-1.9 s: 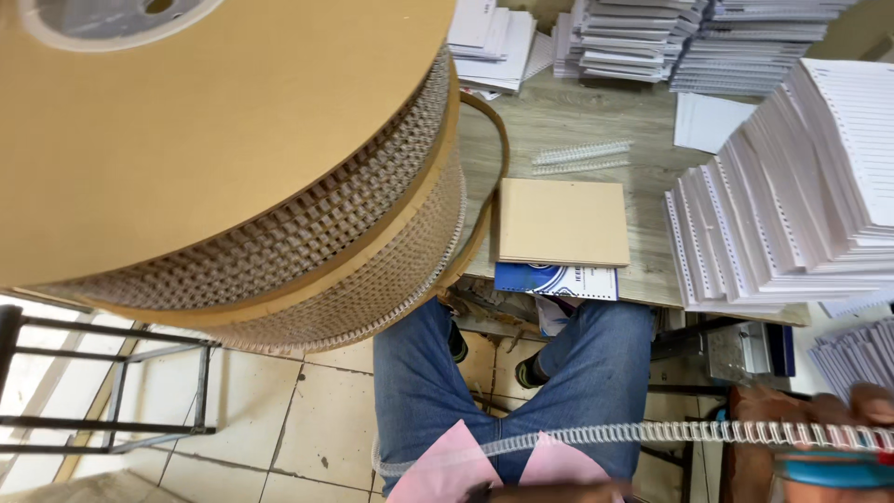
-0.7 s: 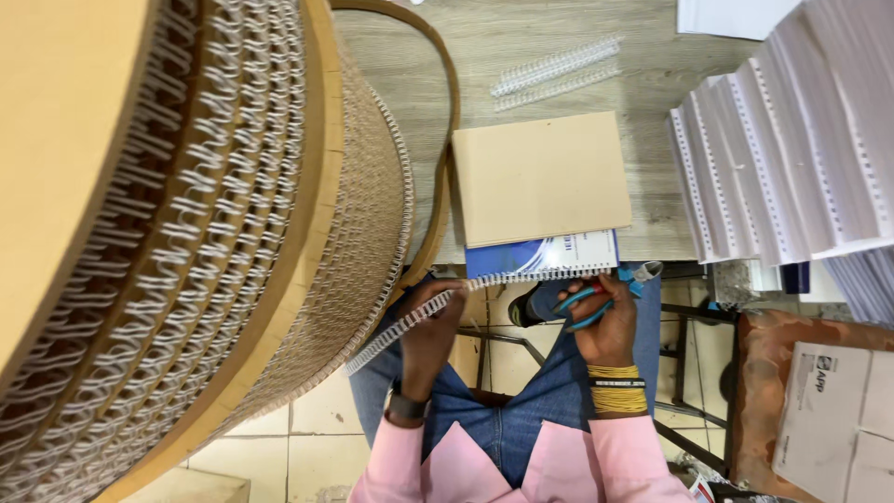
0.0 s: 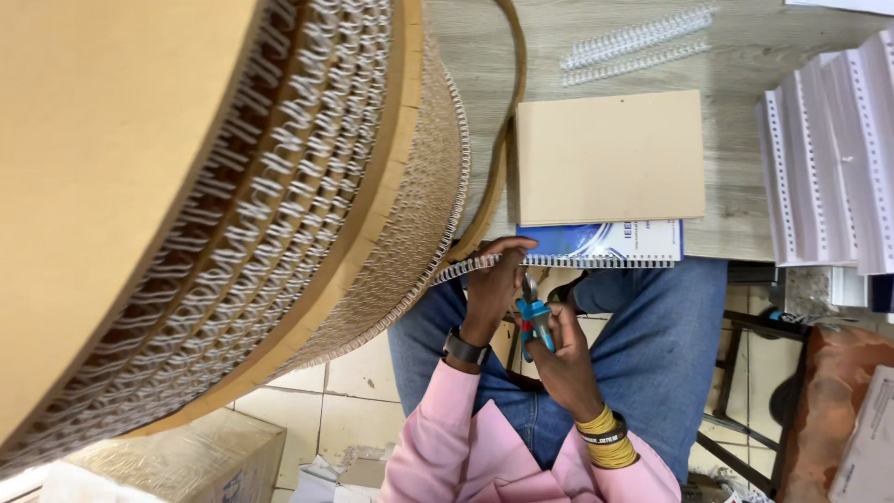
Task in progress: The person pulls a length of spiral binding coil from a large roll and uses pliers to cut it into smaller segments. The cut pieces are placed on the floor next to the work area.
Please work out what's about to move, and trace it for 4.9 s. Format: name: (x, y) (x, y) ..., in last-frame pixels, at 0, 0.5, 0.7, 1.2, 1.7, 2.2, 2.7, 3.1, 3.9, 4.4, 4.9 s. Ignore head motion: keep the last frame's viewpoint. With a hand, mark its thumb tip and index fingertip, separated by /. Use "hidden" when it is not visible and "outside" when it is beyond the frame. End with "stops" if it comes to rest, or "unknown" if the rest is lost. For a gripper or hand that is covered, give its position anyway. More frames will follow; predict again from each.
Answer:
blue-handled cutting pliers: (532, 313) (538, 295) (537, 299) (600, 284) (718, 234) (655, 22) (640, 327) (694, 278) (543, 310) (534, 301) (548, 307)
long strand of white binding coil: (482, 263) (475, 272) (483, 275) (475, 281) (471, 276) (467, 282) (505, 314) (508, 278) (490, 259) (476, 262) (485, 269)
short white coil segment: hidden hidden (610, 262) (606, 257) (659, 190) (608, 56) (634, 46) stops
left hand: (522, 263)/(537, 253) (519, 255)/(536, 252) (543, 270)/(547, 270) (534, 270)/(540, 265) (528, 261)/(529, 258) (525, 266)/(527, 262) (591, 315)/(618, 314) (490, 305)/(495, 293) (523, 262)/(536, 258) (519, 261)/(534, 258) (543, 267)/(542, 261)
right hand: (531, 350)/(530, 322) (528, 316)/(532, 302) (516, 311)/(518, 323) (589, 260)/(574, 274) (670, 224)/(668, 212) (659, 55)/(665, 51) (602, 330)/(599, 328) (670, 272)/(661, 276) (533, 342)/(539, 328) (529, 333)/(539, 323) (526, 322)/(530, 337)

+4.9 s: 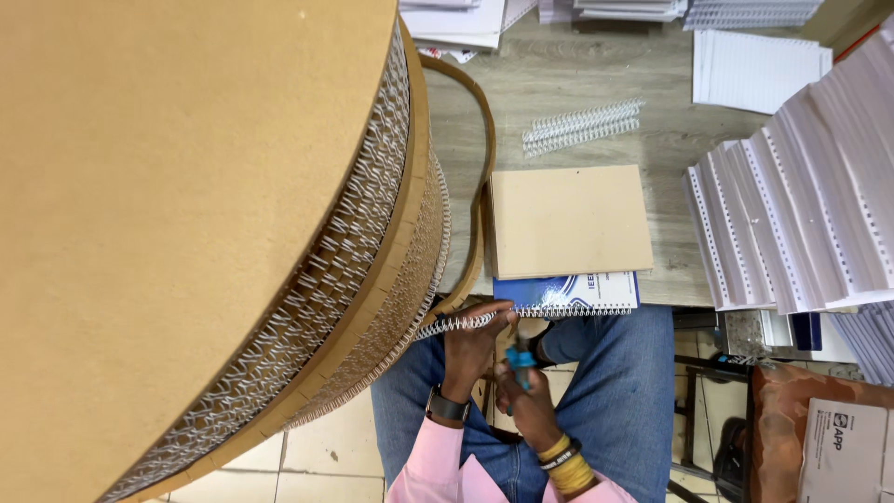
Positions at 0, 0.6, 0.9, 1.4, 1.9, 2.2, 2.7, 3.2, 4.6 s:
blue-handled cutting pliers: (520, 359) (662, 354) (627, 136) (603, 335) (662, 337) (645, 330) (650, 335) (646, 333) (512, 351)
long strand of white binding coil: (461, 323) (448, 332) (455, 330) (454, 351) (489, 350) (480, 328) (471, 331) (469, 340) (461, 317)
short white coil segment: (573, 310) (637, 319) (599, 153) (579, 144) stops
left hand: (515, 320)/(514, 315) (501, 319)/(501, 311) (509, 318)/(511, 310) (517, 352)/(533, 348) (458, 352)/(470, 357) (461, 354)/(464, 346) (471, 352)/(474, 345) (474, 350)/(479, 343) (494, 316)/(509, 311)
right hand: (500, 375)/(504, 390) (615, 324)/(617, 312) (644, 176)/(638, 156) (574, 351)/(569, 351) (637, 335)/(641, 337) (613, 326)/(627, 325) (622, 328)/(635, 333) (619, 326)/(630, 331) (507, 378)/(515, 361)

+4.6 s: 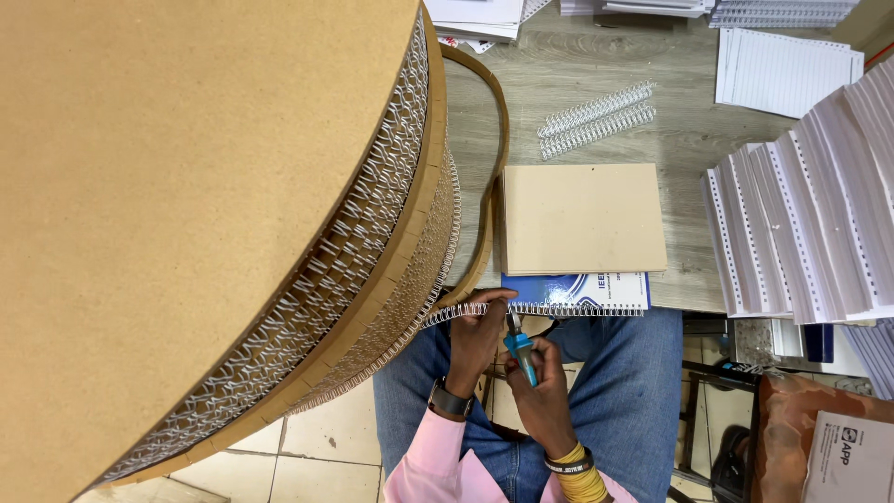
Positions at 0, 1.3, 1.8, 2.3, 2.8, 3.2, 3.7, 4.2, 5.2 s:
blue-handled cutting pliers: (518, 345) (625, 130) (583, 93) (622, 373) (658, 335) (663, 328) (646, 332) (654, 335) (515, 351)
long strand of white binding coil: (468, 309) (456, 320) (456, 319) (483, 367) (498, 342) (496, 348) (492, 357) (492, 319) (471, 304)
short white coil segment: hidden (611, 147) (560, 107) (594, 115) stops
left hand: (502, 308)/(517, 304) (516, 305)/(516, 301) (513, 302)/(516, 308) (566, 369)/(616, 384) (474, 333)/(505, 342) (492, 357)/(507, 361) (495, 357)/(505, 368) (495, 331)/(497, 326) (503, 305)/(522, 301)
right hand: (512, 372)/(520, 355) (657, 164)/(655, 153) (583, 125)/(603, 120) (570, 378)/(578, 389) (635, 334)/(633, 331) (627, 325)/(639, 325) (615, 327)/(623, 328) (621, 325)/(638, 331) (511, 385)/(517, 374)

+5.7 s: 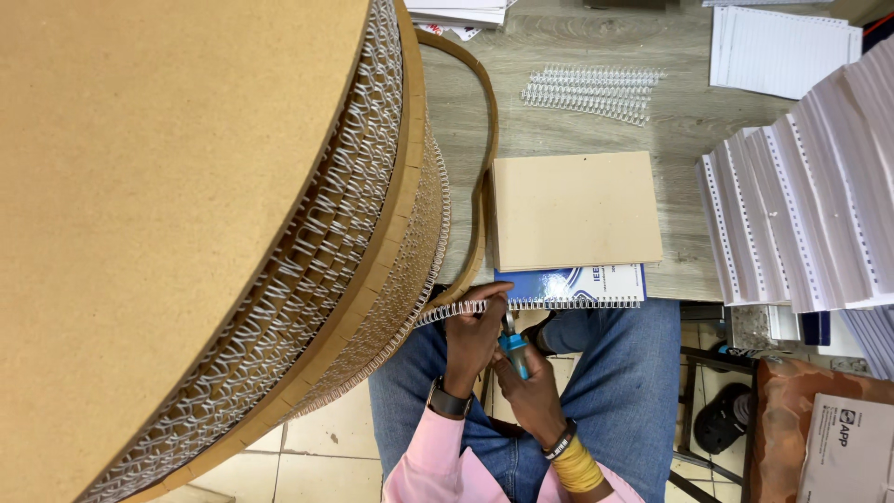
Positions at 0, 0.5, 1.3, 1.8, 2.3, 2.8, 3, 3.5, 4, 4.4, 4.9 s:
blue-handled cutting pliers: (513, 345) (539, 344) (618, 123) (621, 326) (666, 321) (653, 327) (593, 342) (510, 338) (507, 339) (591, 312) (636, 113)
long strand of white binding coil: (461, 307) (459, 313) (450, 322) (449, 348) (484, 330) (476, 311) (462, 308) (452, 301) (464, 309) (452, 328) (452, 320)
short white coil segment: hidden (577, 301) (582, 122) (602, 115) stops
short white coil segment: hidden hidden hidden hidden hidden hidden hidden hidden (579, 302) (571, 297) (605, 122)
left hand: (499, 306)/(513, 294) (519, 312)/(517, 308) (509, 302)/(512, 300) (519, 340)/(541, 339) (469, 342)/(481, 334) (504, 298)/(496, 324) (500, 308)/(512, 307) (498, 300)/(512, 297) (519, 311)/(515, 298) (514, 313)/(516, 301) (513, 304)/(513, 300)
right hand: (496, 363)/(493, 364) (513, 360)/(521, 359) (623, 148)/(628, 138) (588, 344)/(590, 340) (635, 318)/(648, 319) (625, 316)/(633, 318) (571, 354)/(579, 338) (509, 374)/(518, 357) (491, 351)/(493, 363) (569, 295)/(564, 302) (652, 148)/(654, 146)

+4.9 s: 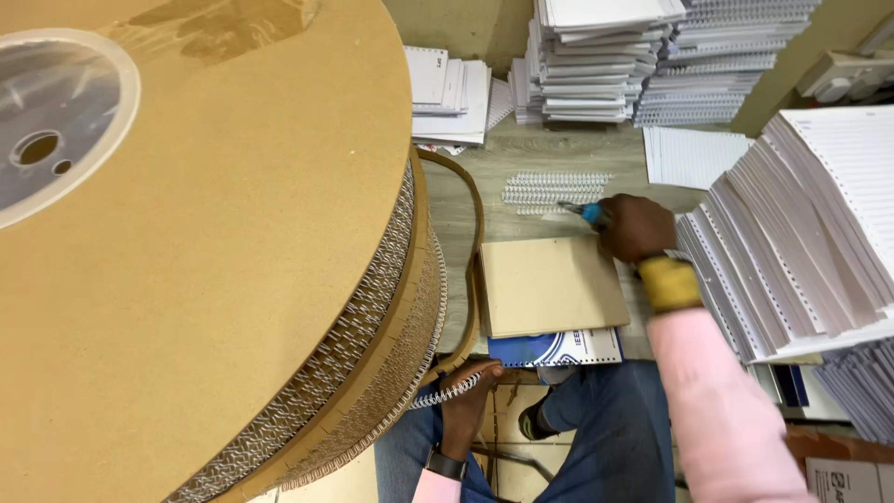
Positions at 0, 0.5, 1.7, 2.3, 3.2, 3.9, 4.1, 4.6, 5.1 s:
blue-handled cutting pliers: (590, 212) (578, 390) (638, 385) (632, 385) (503, 413) (500, 419) (557, 404) (648, 329) (584, 204)
long strand of white binding coil: (447, 393) (443, 412) (467, 392) (462, 380) (456, 375) (456, 389) (448, 405) (444, 396) (443, 410)
short white coil segment: hidden hidden hidden hidden hidden (562, 371) (562, 371) (616, 306) (546, 233)
left hand: (501, 375)/(502, 372) (511, 398)/(510, 400) (467, 408)/(469, 403) (471, 378)/(483, 366) (496, 372)/(507, 371) (507, 382)/(505, 368) (504, 385)/(506, 373) (495, 376)/(495, 367) (505, 392)/(508, 387)
right hand: (606, 239)/(608, 237) (546, 405)/(544, 397) (611, 378)/(610, 382) (602, 373)/(610, 379) (506, 451)/(510, 440) (485, 435)/(495, 455) (535, 400)/(532, 405) (615, 321)/(625, 310) (578, 219)/(588, 221)

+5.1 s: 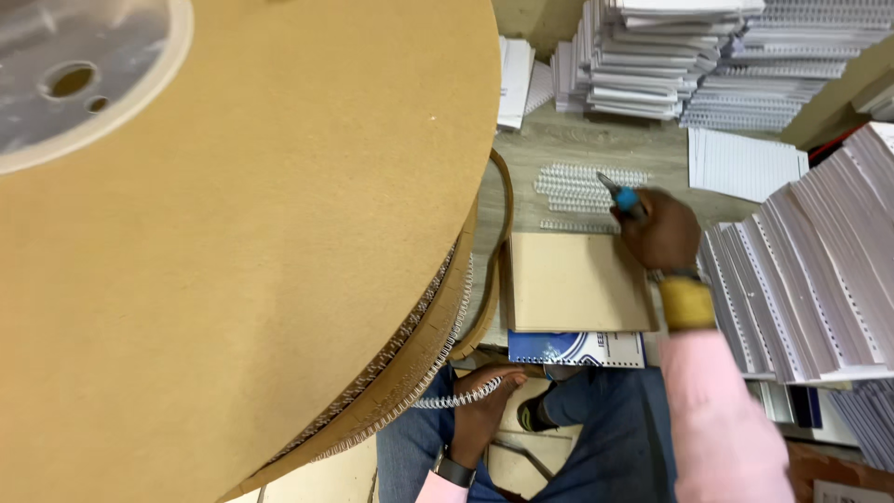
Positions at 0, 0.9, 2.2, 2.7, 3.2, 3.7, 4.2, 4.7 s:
blue-handled cutting pliers: (624, 200) (619, 419) (523, 419) (520, 409) (507, 420) (613, 405) (607, 197) (593, 208)
long strand of white binding coil: (458, 398) (498, 408) (476, 364) (470, 366) (469, 373) (461, 386) (463, 377) (464, 373)
short white coil segment: hidden hidden hidden hidden (584, 368) (582, 387) (581, 211) (561, 205)
left hand: (524, 387)/(526, 381) (527, 406)/(549, 405) (509, 365)/(521, 365) (506, 371)/(522, 366) (527, 375)/(525, 366) (519, 374)/(522, 364) (518, 363)/(517, 354) (519, 359)/(517, 359)
right hand: (616, 214)/(626, 217) (590, 417)/(591, 416) (520, 453)/(521, 430) (514, 429)/(518, 416) (488, 434)/(497, 455) (576, 401)/(578, 390) (623, 217)/(618, 221) (606, 233)/(608, 232)

